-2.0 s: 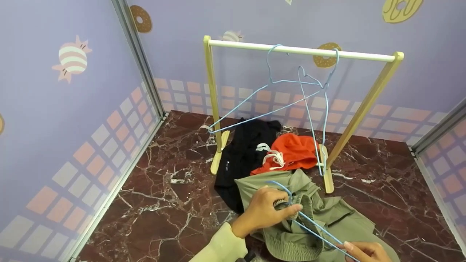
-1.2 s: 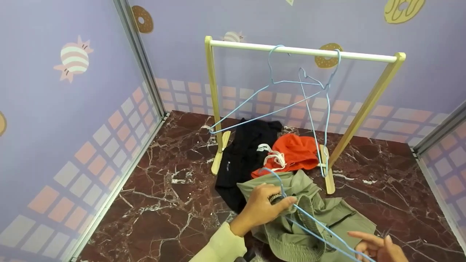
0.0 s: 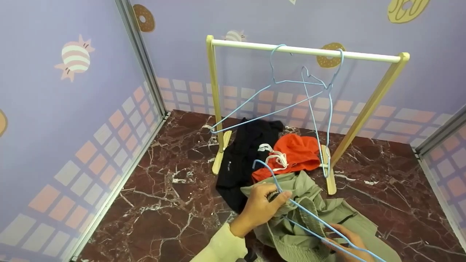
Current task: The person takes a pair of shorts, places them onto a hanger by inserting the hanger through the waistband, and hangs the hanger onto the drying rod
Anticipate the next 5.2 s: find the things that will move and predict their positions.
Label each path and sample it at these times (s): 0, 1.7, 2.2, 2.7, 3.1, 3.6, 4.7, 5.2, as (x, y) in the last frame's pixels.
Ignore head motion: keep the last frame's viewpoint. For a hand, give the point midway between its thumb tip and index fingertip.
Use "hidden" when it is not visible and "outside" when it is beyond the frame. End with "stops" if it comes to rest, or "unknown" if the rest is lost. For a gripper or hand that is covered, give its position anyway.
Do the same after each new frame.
olive green shorts: (312, 218) (314, 219) (318, 221) (323, 223) (324, 226) (325, 225) (320, 225) (313, 223)
left hand: (280, 196) (267, 186) (270, 188) (274, 193) (278, 197) (282, 199) (290, 206) (288, 201)

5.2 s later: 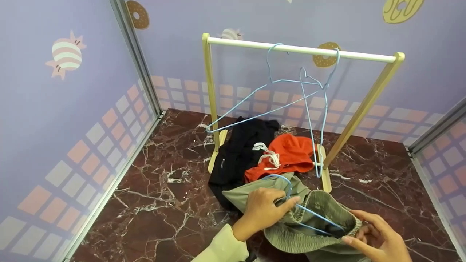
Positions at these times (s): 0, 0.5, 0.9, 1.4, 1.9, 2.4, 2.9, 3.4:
left hand: (284, 201) (284, 200) (282, 199) (283, 199) (286, 204) (285, 206) (280, 200) (274, 190)
right hand: (346, 219) (338, 229) (335, 232) (336, 237) (329, 244) (332, 243) (340, 243) (345, 244)

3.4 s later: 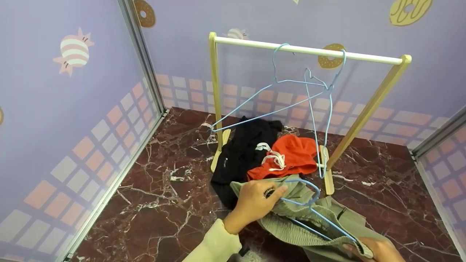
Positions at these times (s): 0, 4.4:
left hand: (277, 190) (262, 176)

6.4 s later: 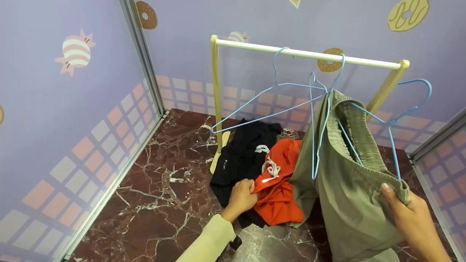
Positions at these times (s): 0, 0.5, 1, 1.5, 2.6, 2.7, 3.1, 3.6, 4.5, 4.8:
olive green shorts: (349, 182) (348, 176) (345, 172) (341, 167) (337, 168) (337, 168) (336, 168) (336, 169) (333, 164) (333, 164)
light blue wire hanger: (379, 136) (371, 124) (366, 117) (366, 111) (358, 112) stops
left hand: (249, 191) (262, 185) (259, 187) (261, 186) (264, 182) (264, 182) (263, 183) (265, 183) stops
right hand: (380, 190) (374, 177) (371, 165) (369, 158) (362, 154) (361, 153) (359, 155) (370, 152) (362, 168) (335, 179)

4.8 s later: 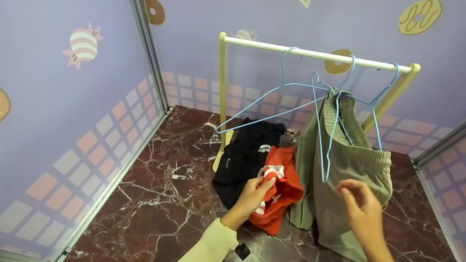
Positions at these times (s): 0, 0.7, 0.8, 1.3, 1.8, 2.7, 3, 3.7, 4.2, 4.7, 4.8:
red shorts with white drawstring: (279, 191) (275, 198) (274, 198) (273, 198) (270, 198) (271, 199) (272, 199) stops
light blue wire hanger: (328, 116) (328, 116) (328, 116) (327, 116) (327, 115) (338, 112) (347, 109) (363, 111) (370, 111) (379, 110) (382, 112)
right hand: (340, 182) (318, 170) (319, 166) (323, 150) (324, 143) (332, 144) (338, 145) (352, 151) (358, 155) (365, 160) (366, 162)

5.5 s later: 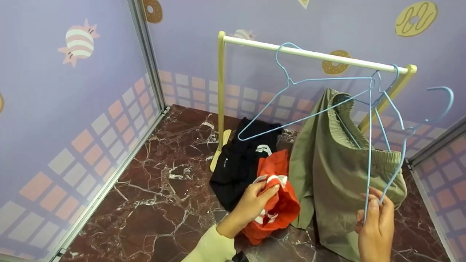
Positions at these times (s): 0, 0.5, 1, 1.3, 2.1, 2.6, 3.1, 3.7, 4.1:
red shorts with white drawstring: (275, 199) (276, 199) (277, 199) (274, 198) (268, 198) (262, 195) stops
light blue wire hanger: (387, 142) (390, 164) (397, 174) (400, 173) (383, 168) (349, 170) (324, 189) (314, 203) (305, 203)
left hand: (275, 187) (277, 186) (277, 182) (273, 176) (262, 174) (251, 158) (246, 153) (247, 153) (253, 156)
right hand: (368, 191) (373, 216) (379, 227) (382, 224) (379, 221) (370, 225) (367, 232) (370, 237) (364, 238)

